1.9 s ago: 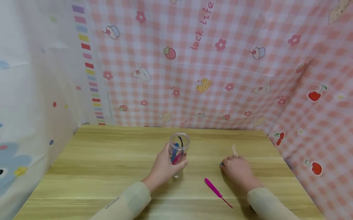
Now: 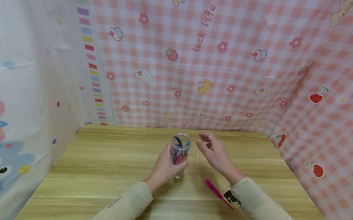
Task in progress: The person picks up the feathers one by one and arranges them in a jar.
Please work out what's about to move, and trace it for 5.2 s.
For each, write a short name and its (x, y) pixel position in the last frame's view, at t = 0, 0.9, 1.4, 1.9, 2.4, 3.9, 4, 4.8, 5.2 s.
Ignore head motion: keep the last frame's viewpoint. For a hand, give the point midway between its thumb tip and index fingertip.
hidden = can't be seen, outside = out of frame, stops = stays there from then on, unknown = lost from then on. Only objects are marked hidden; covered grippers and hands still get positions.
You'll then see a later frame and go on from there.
clear plastic jar: (179, 155) (180, 155) (178, 155) (168, 153) (169, 154) stops
light blue feather: (185, 150) (185, 149) (188, 148) (177, 144) (178, 146) (172, 150) (172, 150) (167, 149) (168, 149)
cream feather: (197, 153) (198, 157) (198, 159) hidden hidden hidden hidden (180, 126) (175, 136)
left hand: (183, 151) (182, 151) (181, 151) (172, 148) (173, 148) (172, 153) stops
right hand: (194, 137) (191, 158) (191, 156) (181, 165) (189, 164) (187, 163) (186, 163) (189, 115) (180, 123)

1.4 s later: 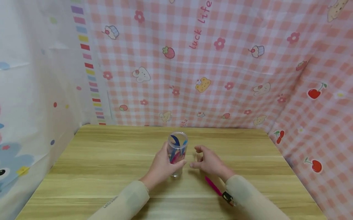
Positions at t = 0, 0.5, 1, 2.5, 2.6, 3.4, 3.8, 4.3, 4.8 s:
clear plastic jar: (177, 153) (167, 151) (168, 153) stops
light blue feather: (183, 147) (172, 143) (174, 145) (175, 148) (175, 147) (175, 148) (175, 148) hidden hidden
cream feather: (197, 157) hidden hidden hidden hidden (178, 124) (172, 134) (169, 141) hidden
left hand: (180, 149) (171, 146) (172, 147) (171, 152) stops
right hand: (190, 154) (180, 164) (188, 162) (186, 161) (185, 161) (187, 113) (178, 122) (174, 132) (173, 135)

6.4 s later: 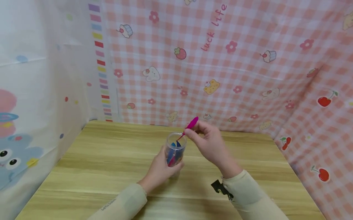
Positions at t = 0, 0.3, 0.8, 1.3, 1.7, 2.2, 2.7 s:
clear plastic jar: (175, 154) (174, 154) (175, 154) (178, 154) (179, 153) (203, 134) hidden
magenta feather: (188, 128) (180, 136) hidden hidden hidden hidden hidden
left hand: (178, 151) (178, 151) (178, 151) (179, 154) (177, 157) (164, 170) unknown
right hand: (185, 132) (178, 138) (177, 137) (177, 144) (180, 142) (204, 126) unknown

